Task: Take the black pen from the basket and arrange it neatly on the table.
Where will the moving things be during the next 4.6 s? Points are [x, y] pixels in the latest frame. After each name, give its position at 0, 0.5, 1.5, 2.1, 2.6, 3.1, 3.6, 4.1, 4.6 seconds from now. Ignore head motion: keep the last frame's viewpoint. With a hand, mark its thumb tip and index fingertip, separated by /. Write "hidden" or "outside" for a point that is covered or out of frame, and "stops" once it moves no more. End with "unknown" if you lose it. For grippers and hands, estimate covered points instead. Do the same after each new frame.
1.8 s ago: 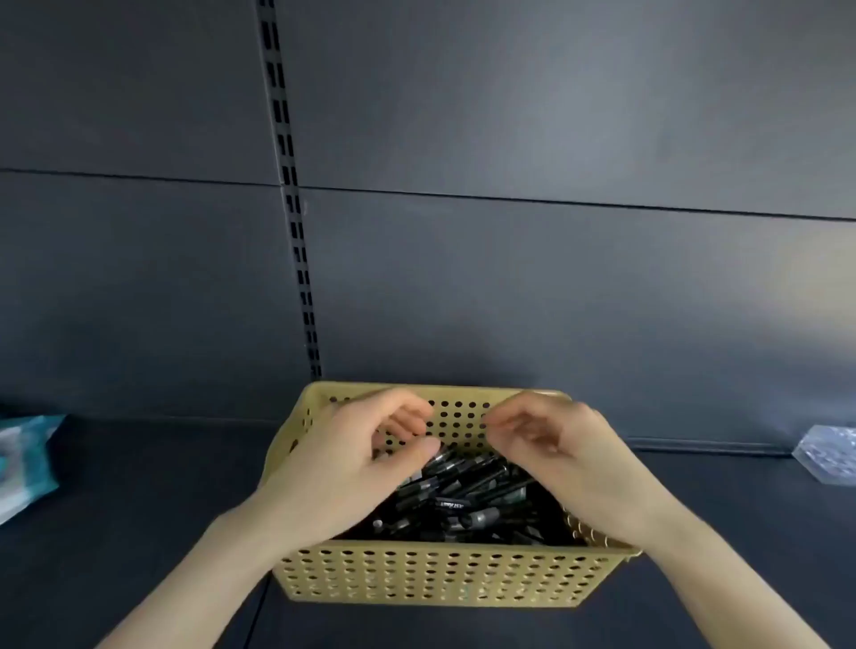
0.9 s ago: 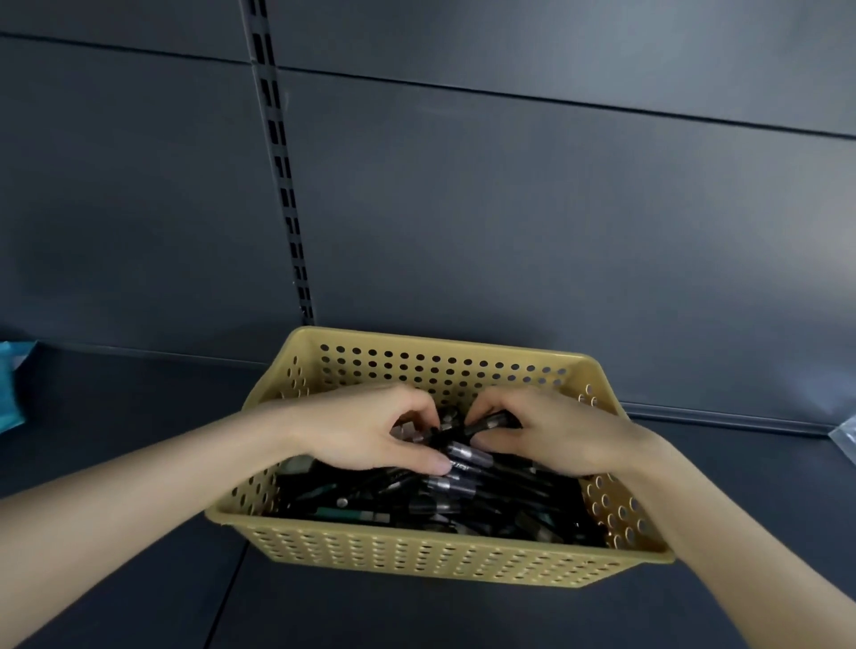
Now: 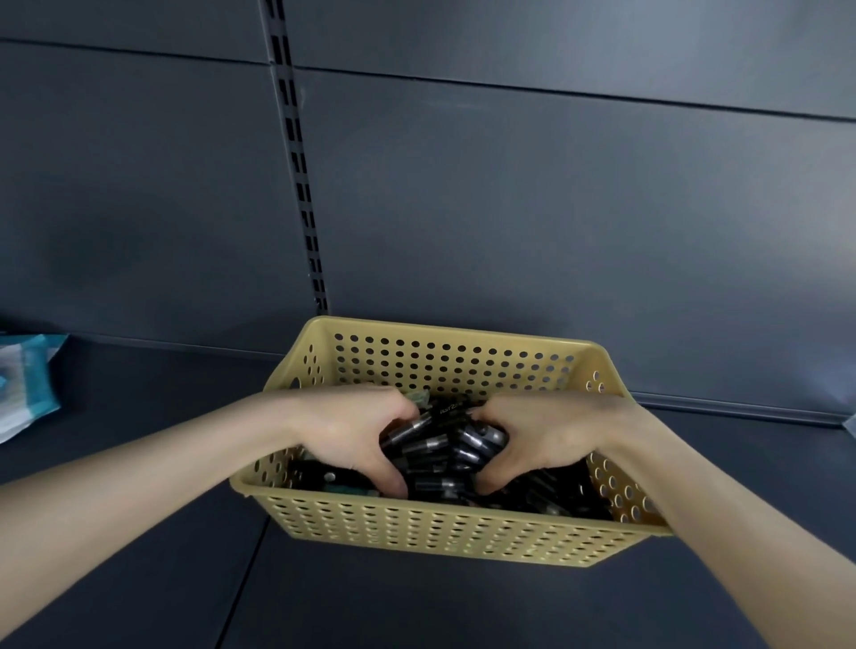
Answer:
bunch of black pens: [444, 446] [457, 409] [450, 357] [642, 595] [611, 621] [558, 591] [695, 610] outside [807, 458]
left hand: [412, 493]/[417, 459] [407, 434]/[401, 404] [468, 286]/[478, 292] [743, 578]/[753, 561] outside/[714, 598] outside/[651, 602] outside/[824, 635] outside outside
right hand: [467, 486]/[475, 473] [476, 437]/[495, 438] [424, 370]/[417, 372] [639, 625]/[607, 592] outside/[600, 567] outside/[560, 646] outside outside outside

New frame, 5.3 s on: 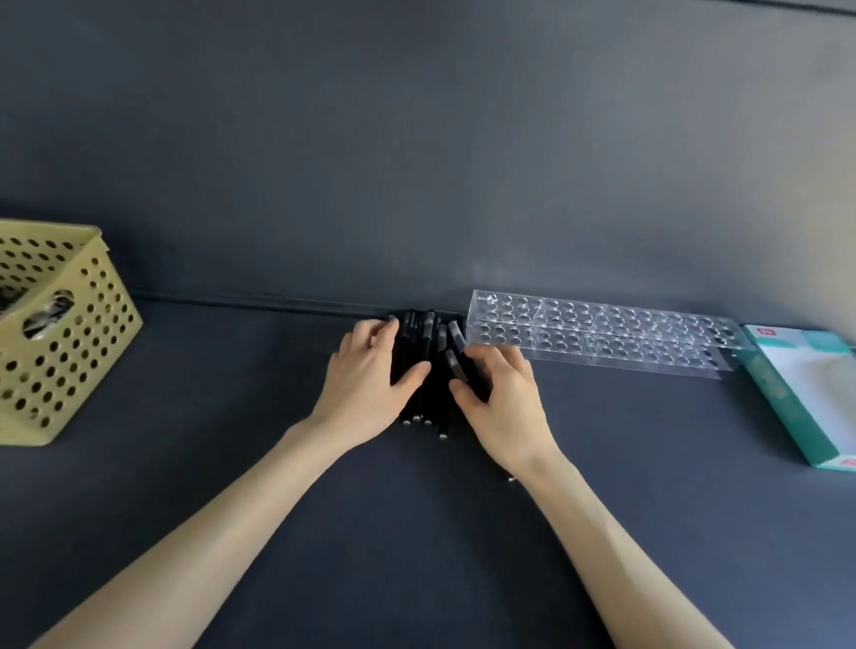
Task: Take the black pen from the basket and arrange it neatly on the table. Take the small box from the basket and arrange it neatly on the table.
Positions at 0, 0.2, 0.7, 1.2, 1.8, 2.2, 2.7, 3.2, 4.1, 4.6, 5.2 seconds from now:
bunch of black pens: [428, 372] [427, 373] [408, 370] [421, 360] stops
left hand: [425, 357]/[393, 310] [421, 375]/[411, 334] [360, 362]/[359, 337] outside outside outside outside outside outside outside outside
right hand: [456, 378]/[462, 348] [452, 366]/[462, 350] [438, 353]/[441, 332] outside/[14, 367] outside outside outside outside outside outside outside

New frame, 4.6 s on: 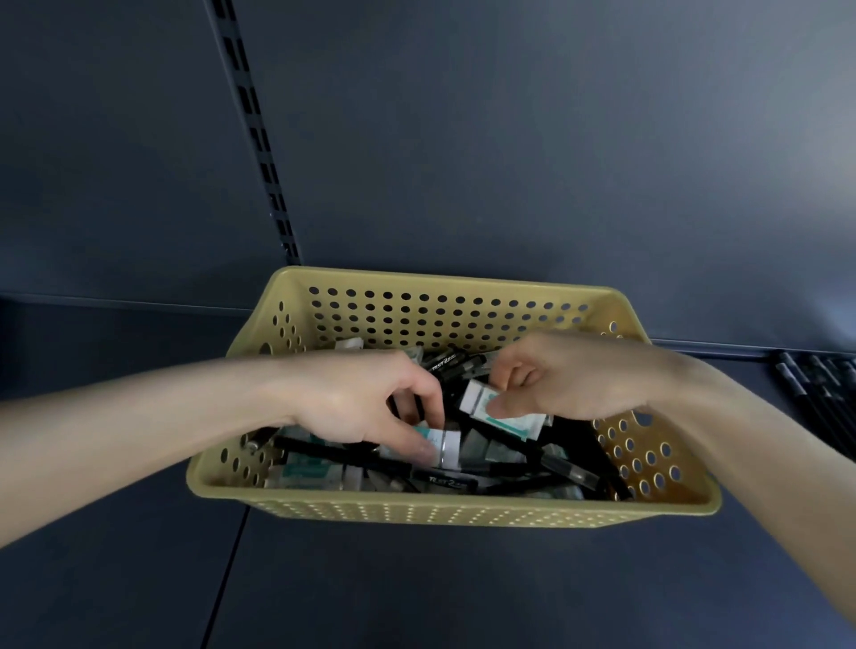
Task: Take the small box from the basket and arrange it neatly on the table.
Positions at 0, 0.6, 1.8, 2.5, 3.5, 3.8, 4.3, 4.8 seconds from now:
stack of small white and teal boxes: [428, 446] [424, 446] [692, 408] outside outside outside outside outside
stack of small white and teal boxes: [503, 411] [496, 416] [799, 427] outside outside outside outside outside
left hand: [448, 457]/[452, 435] [441, 462]/[441, 430] [687, 365]/[726, 327] outside outside outside outside outside
right hand: [474, 406]/[489, 404] [471, 420]/[474, 398] [783, 395]/[720, 354] outside outside outside outside outside

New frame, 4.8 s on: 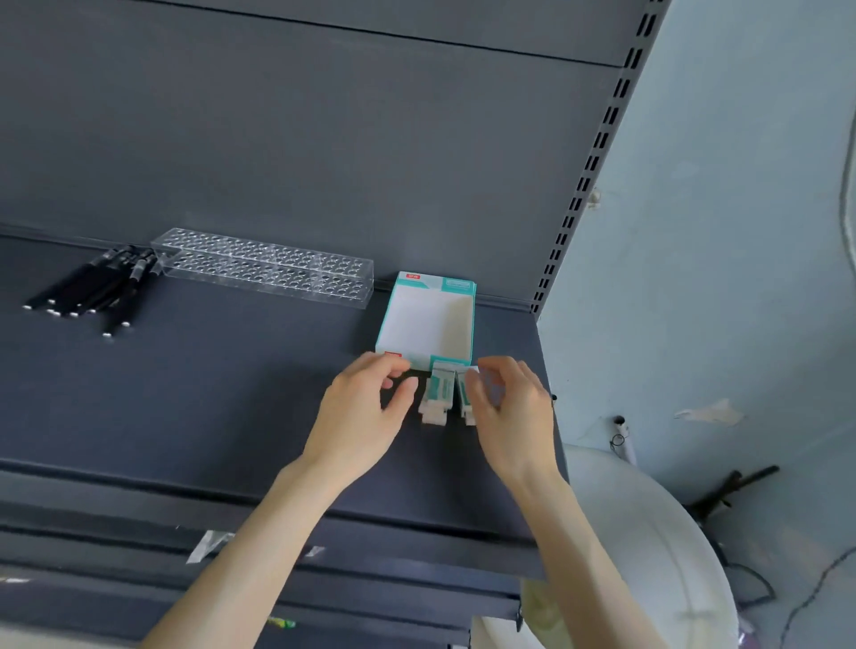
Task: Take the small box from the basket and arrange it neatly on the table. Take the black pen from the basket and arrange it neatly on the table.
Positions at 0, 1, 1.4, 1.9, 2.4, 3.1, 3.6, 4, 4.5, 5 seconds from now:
left hand: [410, 377]/[412, 362] outside outside outside outside outside outside outside outside outside
right hand: [474, 368]/[474, 361] outside outside outside outside outside outside outside outside outside

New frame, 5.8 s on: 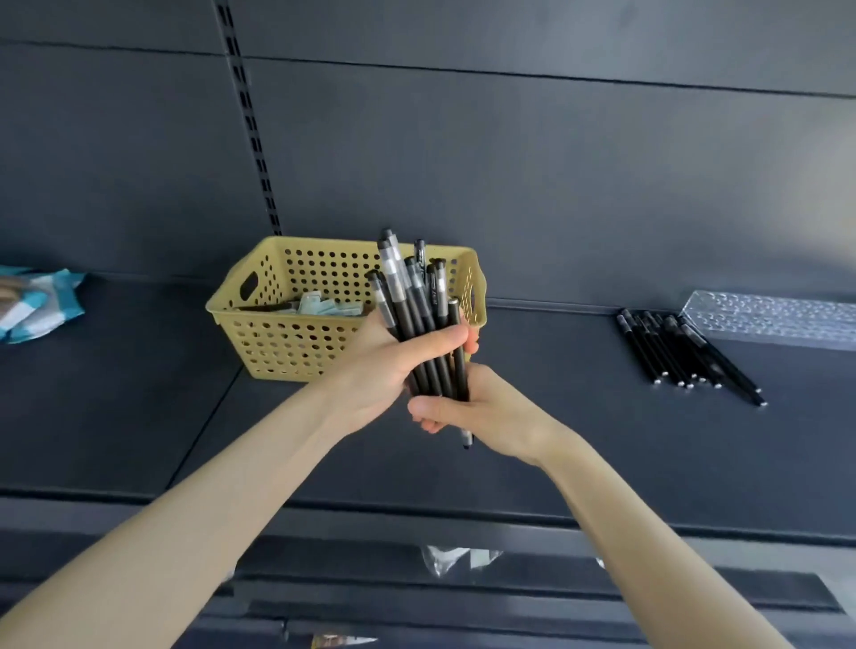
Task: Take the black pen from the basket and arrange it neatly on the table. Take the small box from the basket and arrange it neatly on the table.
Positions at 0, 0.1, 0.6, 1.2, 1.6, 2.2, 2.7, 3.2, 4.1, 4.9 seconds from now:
bunch of black pens: [428, 335] [423, 348] [418, 378] [601, 404] [672, 388] [629, 338] [605, 353] [600, 362] [591, 359] [644, 351]
left hand: [468, 333]/[469, 332] [466, 355]/[466, 346] [448, 387]/[450, 372] [686, 399]/[679, 399] [782, 373]/[775, 379] [713, 302]/[704, 319] [665, 319]/[620, 323] [652, 328]/[640, 303] [653, 328]/[639, 319] [383, 296]/[387, 286]
right hand: [408, 403]/[408, 399] [403, 413]/[402, 401] [390, 433]/[393, 424] [633, 452]/[623, 459] [746, 418]/[728, 411] [693, 329]/[698, 344] [689, 330]/[691, 321] [683, 338]/[676, 322] [692, 334]/[681, 329] [453, 296]/[448, 287]

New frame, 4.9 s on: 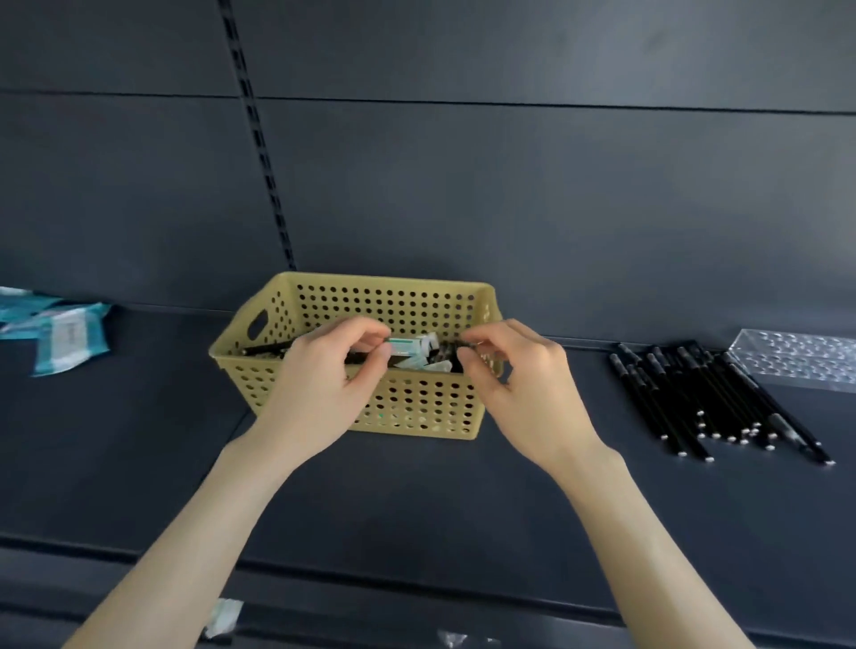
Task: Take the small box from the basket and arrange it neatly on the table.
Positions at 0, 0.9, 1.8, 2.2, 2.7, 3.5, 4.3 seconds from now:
stack of small white and teal boxes: hidden [335, 346] [340, 338] [339, 352] [360, 346] [355, 350] [417, 264]
stack of small white and teal boxes: [408, 347] [400, 342] [399, 349] [397, 362] [414, 348] [404, 352] [465, 271]
left hand: [386, 345]/[392, 334] [338, 350]/[356, 331] [345, 334]/[338, 331] [352, 351]/[343, 334] [365, 348]/[364, 337] [365, 354]/[363, 341] [419, 248]/[440, 247]
right hand: [462, 346]/[457, 335] [391, 342]/[399, 333] [398, 334]/[395, 340] [387, 362]/[395, 354] [412, 344]/[415, 334] [396, 350]/[407, 345] [463, 261]/[449, 266]

